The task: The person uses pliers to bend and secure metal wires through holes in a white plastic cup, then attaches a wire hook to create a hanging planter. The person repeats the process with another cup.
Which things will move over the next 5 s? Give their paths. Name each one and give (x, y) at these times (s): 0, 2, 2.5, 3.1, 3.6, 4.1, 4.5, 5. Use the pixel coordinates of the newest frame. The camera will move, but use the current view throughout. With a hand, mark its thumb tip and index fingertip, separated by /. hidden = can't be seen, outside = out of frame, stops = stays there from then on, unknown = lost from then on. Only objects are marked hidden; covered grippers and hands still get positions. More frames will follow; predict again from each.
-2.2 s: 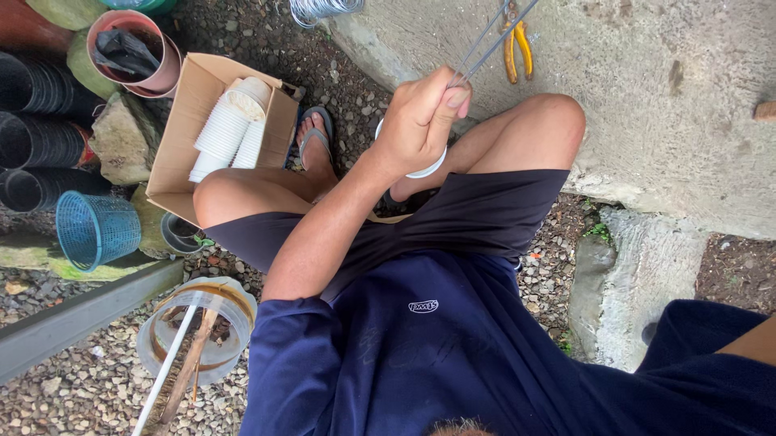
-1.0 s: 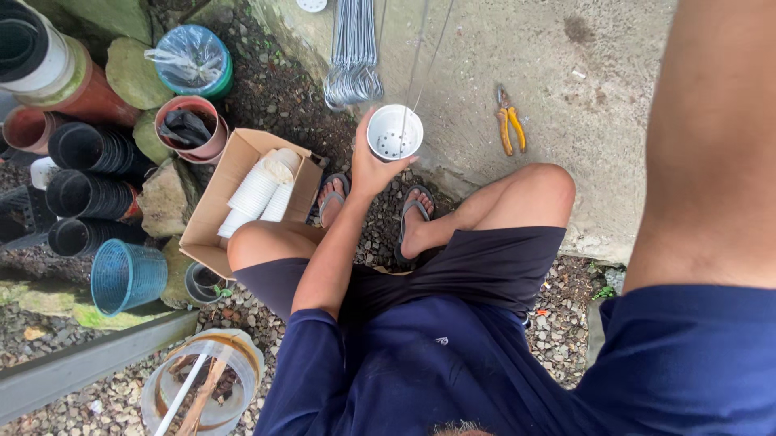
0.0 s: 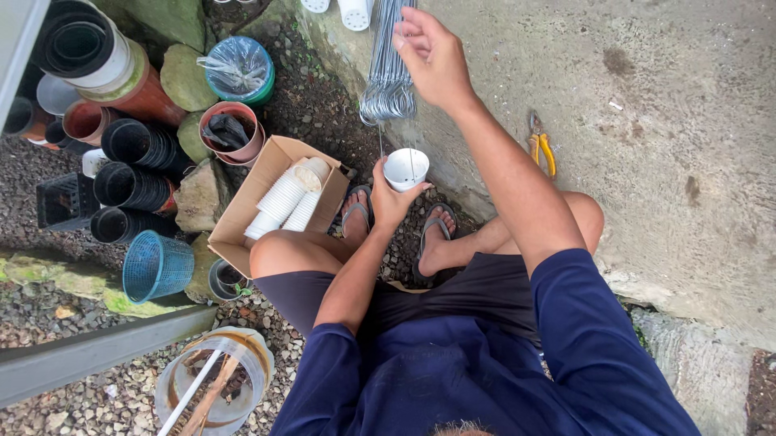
white plastic cup: (405, 168) (357, 16) hidden hidden hidden hidden hidden hidden
three-strand wire hanger with hook: hidden hidden hidden hidden hidden (421, 88) (420, 82) (409, 71)
left hand: (426, 186)/(381, 157) outside/(343, 15) unknown
right hand: (398, 44)/(405, 13) (441, 204)/(443, 196) (440, 204)/(444, 195) (431, 170)/(431, 171) (408, 110)/(410, 109) (424, 109)/(425, 111) (421, 111)/(426, 107) (415, 103)/(417, 97)

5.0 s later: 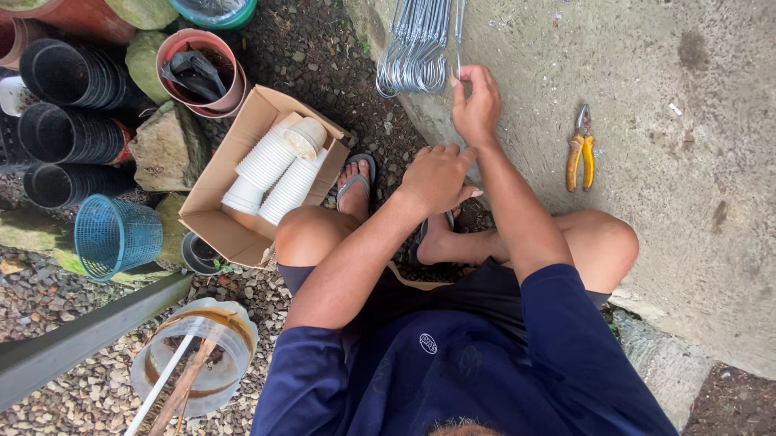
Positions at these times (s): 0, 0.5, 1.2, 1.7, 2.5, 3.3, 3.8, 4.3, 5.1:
three-strand wire hanger with hook: (460, 39) (462, 36) (449, 40) (452, 42) (455, 44) (485, 114) (590, 139) (587, 146) (573, 170)
left hand: (475, 194)/(470, 150) (457, 97)/(446, 73) (442, 76)/(436, 81) (437, 84)/(430, 88) (448, 85)/(441, 91) (434, 93)/(423, 75) (606, 197)/(650, 190) unknown
right hand: (458, 83)/(463, 76) (457, 85)/(458, 78) (448, 93)/(441, 86) (450, 71)/(447, 67) (473, 83)/(469, 80) (490, 271)/(489, 268) (719, 350)/(720, 346) unknown

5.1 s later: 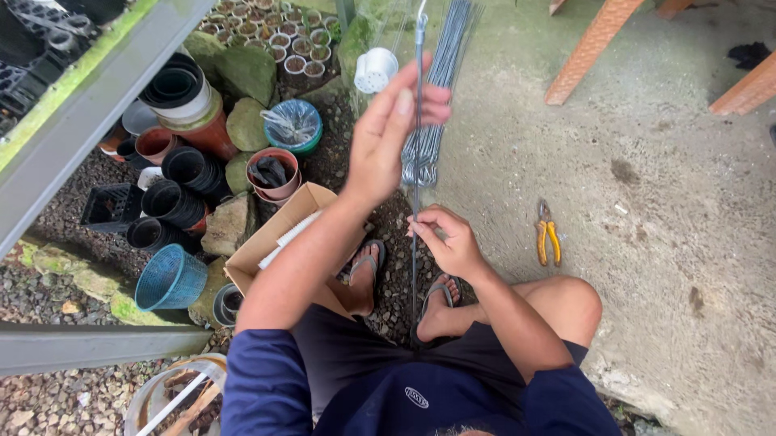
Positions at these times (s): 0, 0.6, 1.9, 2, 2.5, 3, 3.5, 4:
three-strand wire hanger with hook: (418, 151) (446, 156) (428, 144) (424, 145) (423, 153) (439, 153) (431, 152) (419, 151)
left hand: (407, 101)/(420, 63) (449, 104)/(470, 80) (437, 103)/(444, 86) (430, 98)/(438, 81) (432, 109)/(448, 83) (445, 105)/(460, 64) (445, 114)/(456, 74) (440, 111)/(437, 81)
right hand: (418, 227)/(416, 224) (439, 211)/(427, 200) (427, 194)/(435, 193) (428, 193)/(437, 192) (427, 182)/(416, 178) (438, 202)/(437, 196) (436, 200)/(441, 197) (431, 187)/(436, 176)

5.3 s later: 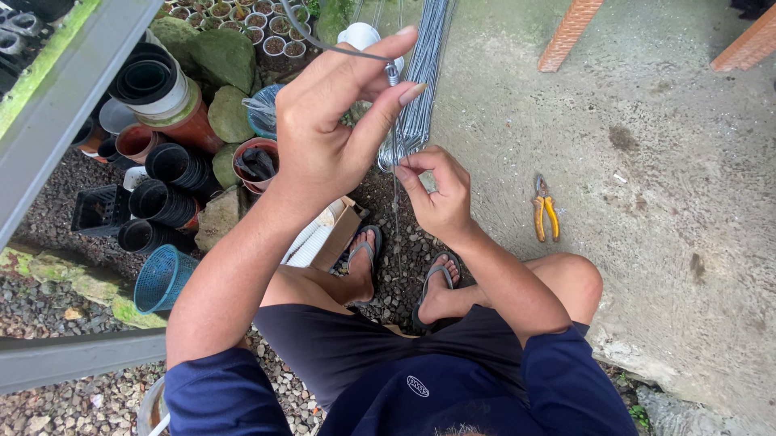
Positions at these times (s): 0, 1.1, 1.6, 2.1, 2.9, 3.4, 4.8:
three-strand wire hanger with hook: (394, 139) (393, 137) (394, 135) (388, 129) (389, 126) (396, 127) (454, 146)
left hand: (413, 86)/(404, 38) (410, 83)/(408, 36) (407, 84)/(409, 56) (396, 63)/(392, 36) (400, 60)/(400, 15) (404, 65)/(404, 23) (457, 95)/(454, 38)
right hand: (398, 167)/(409, 163) (413, 169)/(418, 156) (403, 172)/(407, 165) (400, 175)/(403, 171) (401, 185)/(401, 180) (433, 156)/(434, 142) (442, 200)/(429, 201)

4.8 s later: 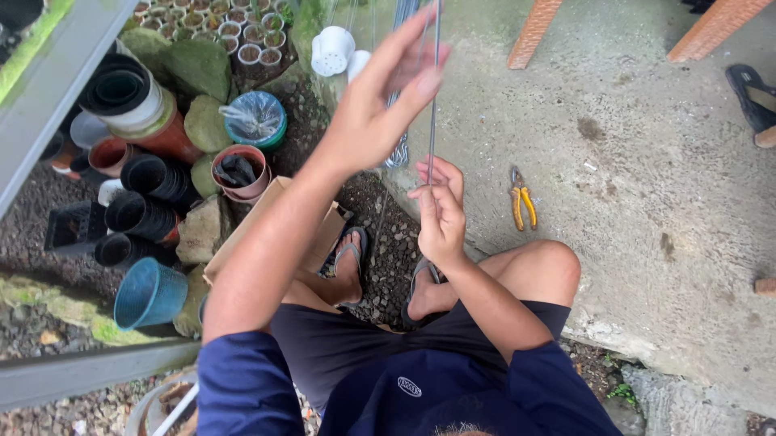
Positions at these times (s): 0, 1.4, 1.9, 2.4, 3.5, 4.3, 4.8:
three-strand wire hanger with hook: (432, 139) (472, 162) (452, 185) (451, 184) (447, 200) (453, 202) (454, 202)
yellow-handled pliers: (520, 197) (520, 197) (520, 197) (520, 197) hidden (469, 241) (469, 240)
left hand: (429, 87)/(423, 34) (413, 246)/(417, 242) (413, 233)/(418, 231) (425, 209)/(425, 209) (443, 217)/(449, 217) (447, 218)/(446, 226) (448, 219)/(447, 226)
right hand: (423, 192)/(412, 194) (484, 112)/(476, 121) (455, 154)/(455, 155) (445, 184)/(443, 188) (525, 210)/(531, 220) (471, 262)/(473, 254) (471, 260)/(473, 253)

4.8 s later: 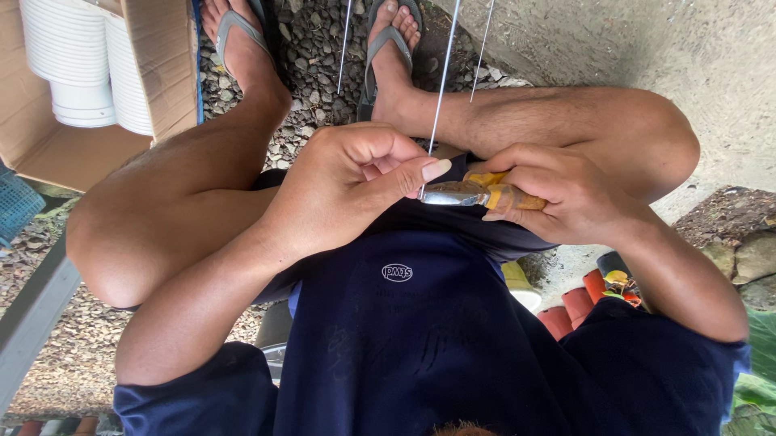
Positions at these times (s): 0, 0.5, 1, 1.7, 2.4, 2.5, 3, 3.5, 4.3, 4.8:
yellow-handled pliers: (487, 194) (493, 199) (492, 199) (492, 201) (513, 195) (517, 199) (515, 185) (524, 188) (505, 198) (503, 194)
right hand: (485, 220)/(489, 194) (487, 219)/(498, 194) (490, 210)/(491, 170) (493, 206)/(488, 173) (513, 154)/(537, 134) (515, 147)/(546, 127) (550, 131)/(571, 147) (515, 223)/(517, 207) (501, 223)/(490, 231) (487, 224)/(484, 222)

